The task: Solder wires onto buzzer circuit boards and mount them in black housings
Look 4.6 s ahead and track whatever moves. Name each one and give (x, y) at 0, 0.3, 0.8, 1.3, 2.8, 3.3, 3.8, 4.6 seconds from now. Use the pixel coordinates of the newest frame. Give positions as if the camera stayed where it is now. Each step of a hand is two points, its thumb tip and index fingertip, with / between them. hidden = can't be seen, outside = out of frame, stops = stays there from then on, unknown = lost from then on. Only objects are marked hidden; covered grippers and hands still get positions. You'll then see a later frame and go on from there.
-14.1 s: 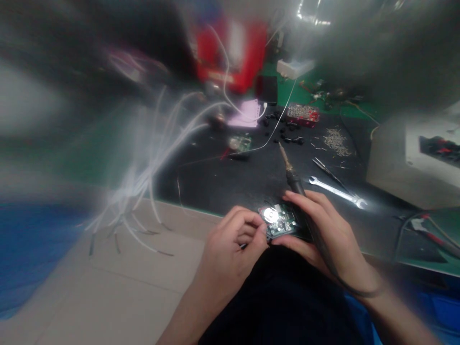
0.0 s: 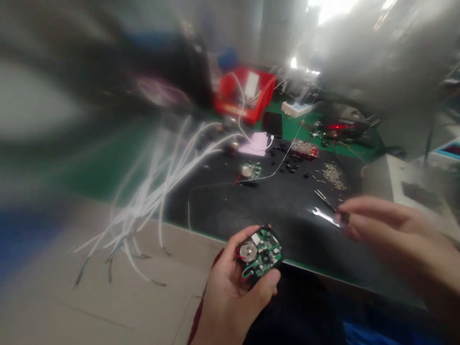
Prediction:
buzzer circuit board in black housing: (259, 254) (275, 263) (286, 276) (286, 275) hidden hidden (276, 254) (293, 265)
small black plastic clip: (344, 218) (334, 274) (298, 289) (302, 279) hidden hidden hidden hidden
left hand: (276, 267)/(255, 232) (291, 275)/(267, 236) (301, 293)/(277, 243) (302, 300)/(281, 247) unknown
right hand: (344, 218)/(336, 214) (344, 286)/(336, 275) (316, 315)/(303, 307) (324, 308)/(303, 300) (345, 183)/(350, 179) (335, 174)/(341, 171) (355, 166)/(355, 168) (320, 277)/(315, 271)

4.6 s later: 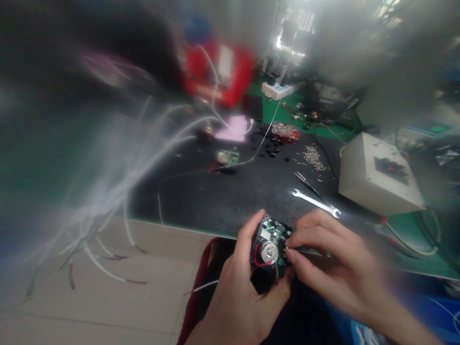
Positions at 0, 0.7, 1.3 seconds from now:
right hand: (295, 255)/(290, 250) (297, 259)/(289, 257) (300, 268)/(290, 262)

